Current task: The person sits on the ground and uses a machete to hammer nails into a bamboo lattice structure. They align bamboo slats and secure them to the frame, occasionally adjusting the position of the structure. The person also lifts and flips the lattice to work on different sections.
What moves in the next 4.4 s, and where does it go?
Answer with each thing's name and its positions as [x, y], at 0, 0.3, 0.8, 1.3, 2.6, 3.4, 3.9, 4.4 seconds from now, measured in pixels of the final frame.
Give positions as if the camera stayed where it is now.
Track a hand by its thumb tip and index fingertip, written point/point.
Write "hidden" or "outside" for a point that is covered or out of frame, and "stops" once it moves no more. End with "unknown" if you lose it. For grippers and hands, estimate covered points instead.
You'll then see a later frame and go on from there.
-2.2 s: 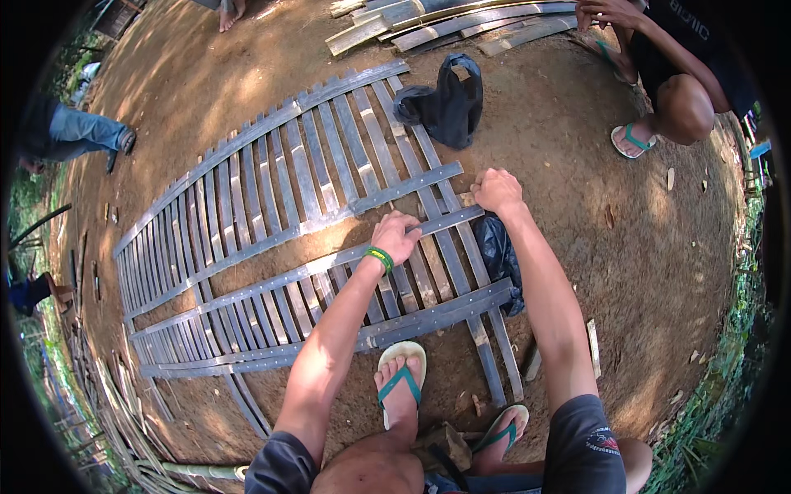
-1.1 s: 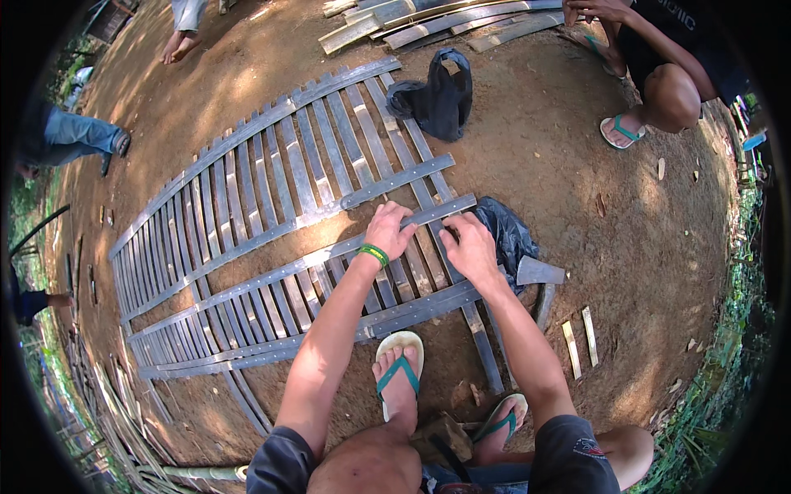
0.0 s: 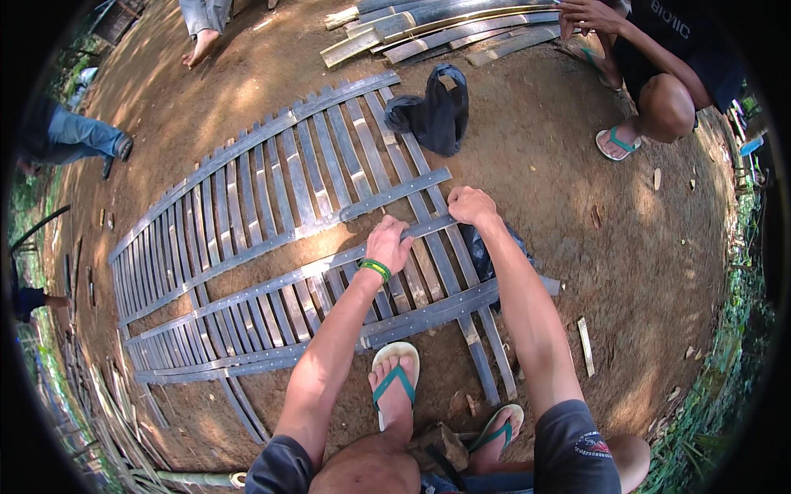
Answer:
left hand: [408, 239]/[407, 227] [410, 240]/[409, 228] [409, 239]/[406, 227] [409, 240]/[407, 229] [420, 253]/[410, 228] stops
right hand: [456, 206]/[450, 203] [459, 212]/[451, 211] [449, 191]/[451, 193] [454, 184]/[456, 177] [462, 206]/[465, 198] [453, 189]/[451, 185] [456, 203]/[447, 186] [450, 208]/[445, 191]

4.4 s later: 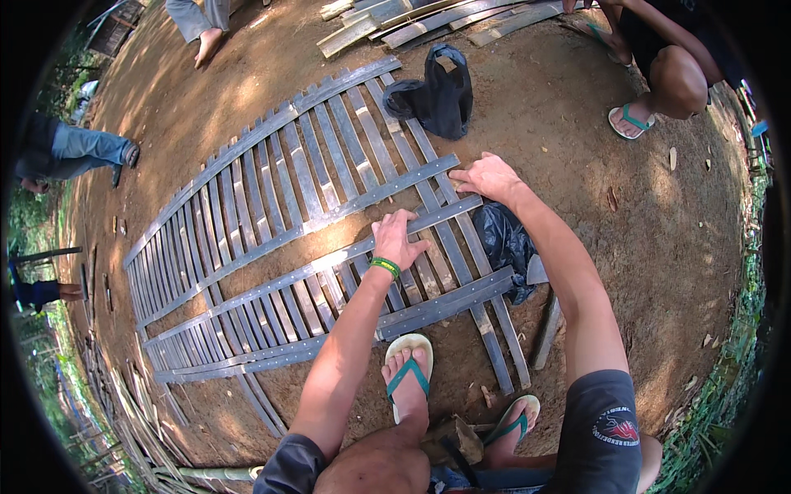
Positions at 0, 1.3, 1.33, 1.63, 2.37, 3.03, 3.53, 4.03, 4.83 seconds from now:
short gray bamboo offcut: [457, 183] [554, 164] stops
left hand: [428, 244]/[415, 218] [429, 239]/[422, 216] [429, 240]/[422, 217] [427, 238]/[423, 214] [432, 239]/[422, 211] [427, 224]/[426, 215] stops
right hand: [463, 192]/[456, 175] [536, 223]/[545, 215] [520, 251]/[525, 249] [461, 319]/[463, 310] [451, 291]/[461, 286] [442, 282]/[460, 278] [448, 282]/[461, 279] [460, 319]/[470, 311] [465, 312]/[456, 285]

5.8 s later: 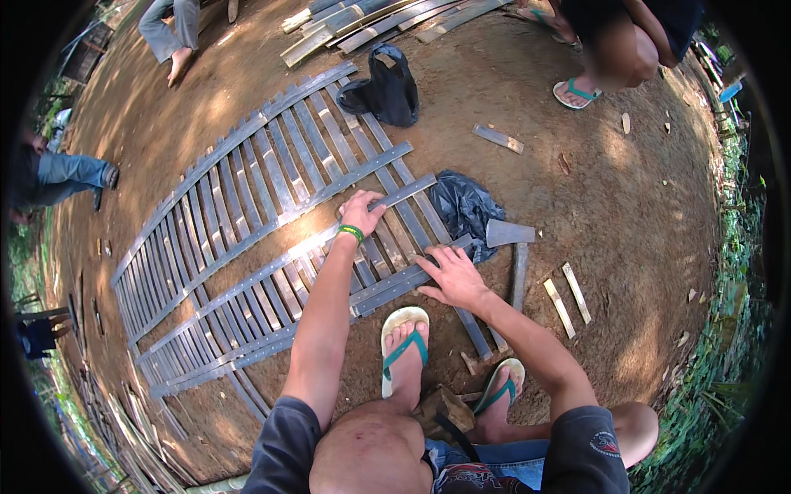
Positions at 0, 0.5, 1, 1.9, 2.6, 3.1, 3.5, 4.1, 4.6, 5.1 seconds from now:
left hand: [384, 207]/[382, 198] [376, 209]/[368, 187] [402, 290]/[393, 265] [416, 274]/[411, 258] [423, 268]/[416, 260] stops
right hand: [431, 277]/[427, 253] [469, 212]/[469, 203] [486, 200]/[487, 197] [441, 250]/[442, 238] [426, 263]/[425, 254] [427, 264]/[426, 251] [426, 268]/[423, 252] [427, 263]/[432, 247] stops

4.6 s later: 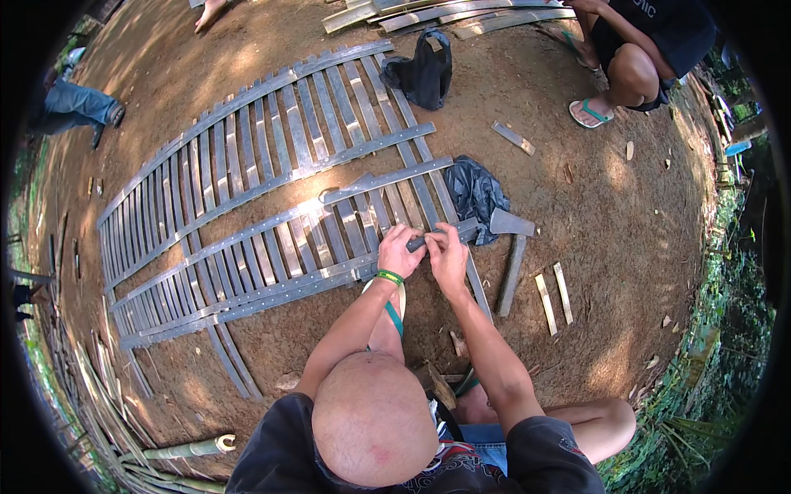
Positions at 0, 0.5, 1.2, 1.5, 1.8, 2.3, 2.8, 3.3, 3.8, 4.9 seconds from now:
hatchet with wooden handle: [514, 245] [514, 245] [514, 245] [516, 237] [513, 235] [440, 250] [442, 246] [453, 256] [449, 254] [490, 260]
left hand: [423, 245]/[420, 235] [424, 245]/[421, 236] [422, 242]/[421, 238] [422, 242]/[420, 238] [424, 242]/[421, 239] [422, 242]/[422, 238] [422, 243]/[421, 239] [400, 253]/[391, 225] [402, 253]/[394, 224] [397, 184]/[395, 173]
right hand: [431, 239]/[438, 224] [431, 238]/[438, 226] [453, 235]/[459, 228] [505, 257]/[525, 247] [507, 262]/[523, 250] [437, 273]/[449, 254] [440, 269]/[451, 254] [448, 274]/[461, 254] [444, 271]/[450, 259] [476, 277]/[487, 267]

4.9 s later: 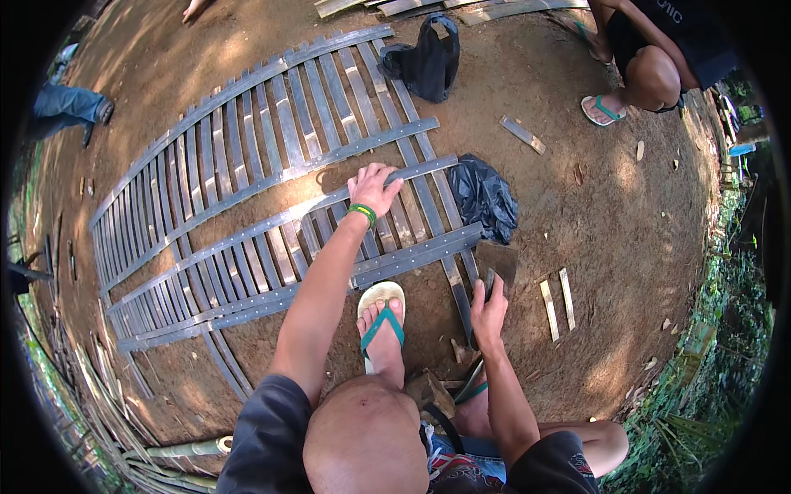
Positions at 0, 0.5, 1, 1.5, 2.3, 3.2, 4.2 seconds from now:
hatchet with wooden handle: [494, 268] [461, 266] [459, 269] [458, 267] [464, 262] [442, 261] [461, 265]
left hand: [395, 181]/[392, 169] [402, 190]/[397, 161] [405, 249]/[386, 209] [403, 247]/[390, 213] unknown
right hand: [479, 283]/[490, 272] [454, 282]/[461, 273] [450, 286]/[458, 277] [443, 280]/[451, 262] [447, 279]/[458, 261] [441, 278]/[452, 263] [450, 282]/[457, 274]

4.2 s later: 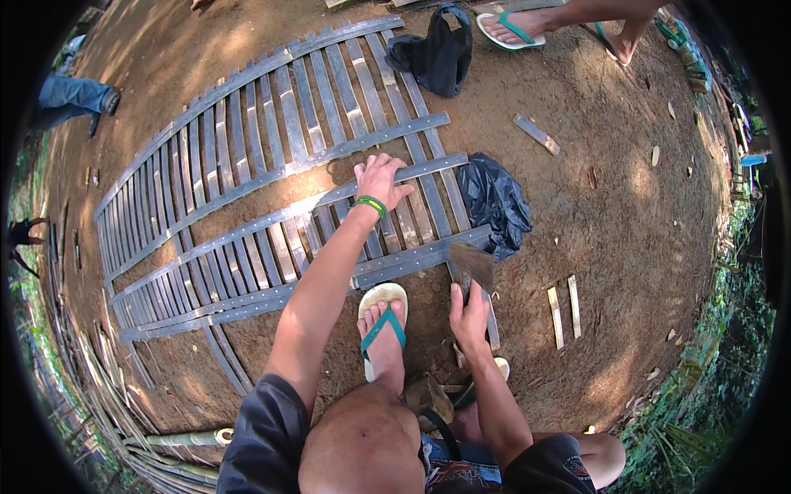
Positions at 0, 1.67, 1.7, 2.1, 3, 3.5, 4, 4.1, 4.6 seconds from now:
hatchet with wooden handle: [468, 270] [514, 265] [514, 265] [514, 265] [514, 265] [514, 265] [519, 253] [517, 253] [466, 273]
left hand: [409, 191]/[403, 168] [411, 189]/[401, 169] [411, 189]/[402, 169] [410, 188]/[402, 169] [410, 188]/[402, 168] [398, 183]/[399, 164] [401, 241]/[385, 207] [401, 239]/[387, 206] [395, 239]/[385, 207]
right hand: [456, 287]/[464, 279] [437, 263]/[435, 261] [437, 262]/[434, 262] [439, 259]/[435, 262] [441, 258]/[437, 260] [458, 265]/[464, 264] [512, 281]/[532, 272] [512, 284]/[528, 275] [447, 293]/[461, 278]

